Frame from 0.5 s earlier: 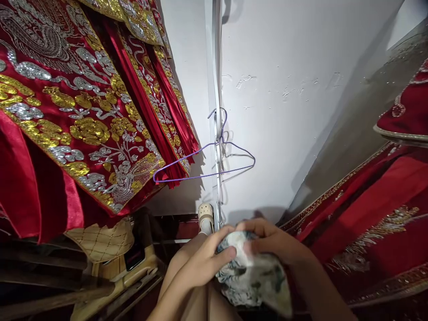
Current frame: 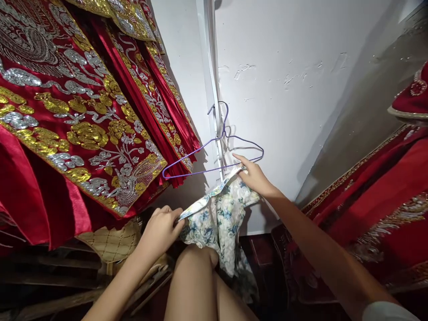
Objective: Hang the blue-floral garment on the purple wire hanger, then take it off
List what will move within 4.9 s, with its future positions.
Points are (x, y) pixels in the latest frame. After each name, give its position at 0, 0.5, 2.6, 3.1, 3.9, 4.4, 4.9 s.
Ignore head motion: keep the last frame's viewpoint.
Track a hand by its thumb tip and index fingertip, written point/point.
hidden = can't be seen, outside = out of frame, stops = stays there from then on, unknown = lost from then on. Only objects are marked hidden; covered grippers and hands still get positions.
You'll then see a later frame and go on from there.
blue-floral garment: (219, 218) (219, 209) hidden (218, 227) (220, 200) (219, 188) (219, 188)
purple wire hanger: (217, 154) (234, 155) hidden hidden (217, 151) stops
left hand: (183, 218)/(180, 226) (173, 189)/(178, 183) unknown
right hand: (240, 174)/(231, 159) (257, 178)/(257, 182) (280, 264)/(252, 216) (275, 275)/(254, 233) (234, 248)/(233, 265) (238, 237)/(235, 245) (232, 236)/(231, 245)

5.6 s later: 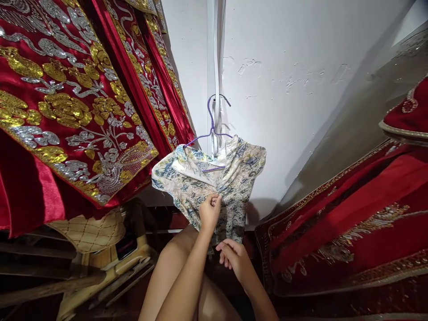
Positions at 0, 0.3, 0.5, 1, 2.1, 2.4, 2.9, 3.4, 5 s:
blue-floral garment: (211, 185) (211, 185) (211, 185) (210, 183) (233, 197) (230, 201) (220, 200) (219, 197) (251, 272)
left hand: (220, 196)/(219, 198) (218, 195)/(217, 196) (218, 196)/(216, 194) (221, 193)/(220, 194) (219, 140)/(215, 147) (208, 152)/(212, 144) (209, 155)/(218, 154) (161, 184)/(156, 184) unknown
right hand: (218, 242)/(216, 252) (220, 245)/(218, 254) (220, 246)/(218, 255) (223, 247)/(220, 255) (222, 234)/(223, 239) (220, 229)/(224, 232) (212, 157)/(211, 171) (224, 214)/(228, 231) (275, 288)/(265, 274)

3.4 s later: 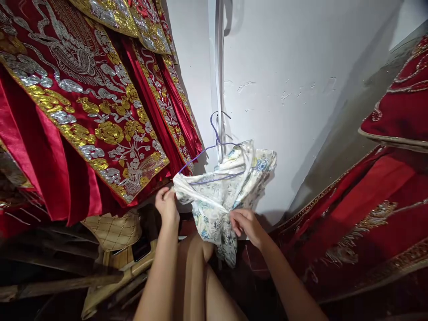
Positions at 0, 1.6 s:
blue-floral garment: (224, 201) (251, 263)
right hand: (228, 215)/(233, 231) (270, 273)/(264, 267)

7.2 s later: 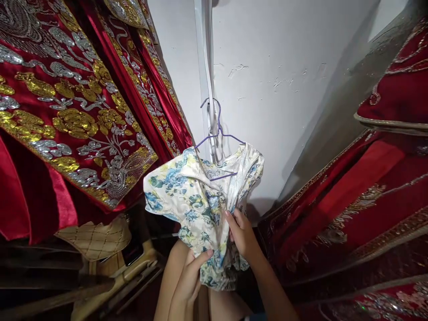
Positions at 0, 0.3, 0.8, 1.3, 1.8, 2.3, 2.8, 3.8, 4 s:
blue-floral garment: (207, 210) (215, 207) (220, 191) (213, 189) (217, 188) (225, 191) (217, 197) (241, 250) (245, 227)
left hand: (209, 247)/(206, 232) (194, 236)/(191, 230) (227, 236)/(229, 228) (229, 227)/(233, 231) (225, 223)/(227, 228) (223, 150)/(226, 151) (165, 194)/(166, 199) (232, 240)/(232, 226) (223, 251)/(215, 257)
right hand: (225, 212)/(233, 226) (232, 222)/(239, 245) (231, 230)/(231, 249) (234, 211)/(230, 226) (225, 151)/(221, 162) (229, 156)/(227, 170) (233, 195)/(235, 209) (244, 243)/(244, 244) (251, 187)/(253, 191)

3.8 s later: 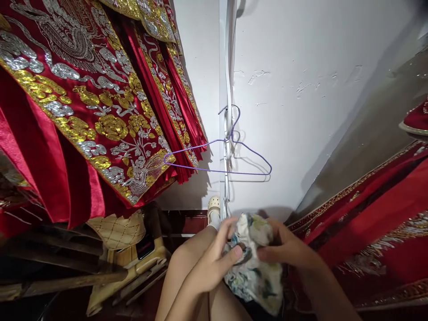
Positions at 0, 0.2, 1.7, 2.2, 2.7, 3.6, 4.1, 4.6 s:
blue-floral garment: (254, 263) (258, 238) (245, 216) (257, 212) (245, 212) hidden hidden (226, 221)
purple wire hanger: (222, 156) (222, 156) (242, 153) (236, 152) (234, 150) hidden hidden (225, 154)
left hand: (244, 250)/(245, 235) (234, 260)/(225, 264) (200, 159)/(204, 166) (201, 151)/(196, 164) (187, 161)/(186, 161) unknown
right hand: (258, 256)/(257, 257) (268, 197)/(269, 200) (290, 174)/(300, 153) unknown

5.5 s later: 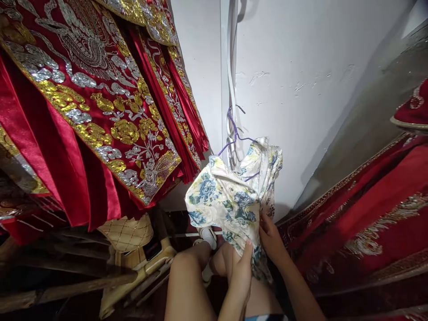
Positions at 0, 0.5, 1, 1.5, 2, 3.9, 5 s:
blue-floral garment: (233, 201) (230, 194) (222, 193) (225, 189) (233, 196) (261, 254) (223, 204)
right hand: (251, 220)/(248, 216) (238, 202)/(239, 204) (230, 202)/(233, 207) (230, 217)/(232, 224) (241, 150)/(241, 157) (260, 215)/(248, 231) (252, 167)/(258, 175)

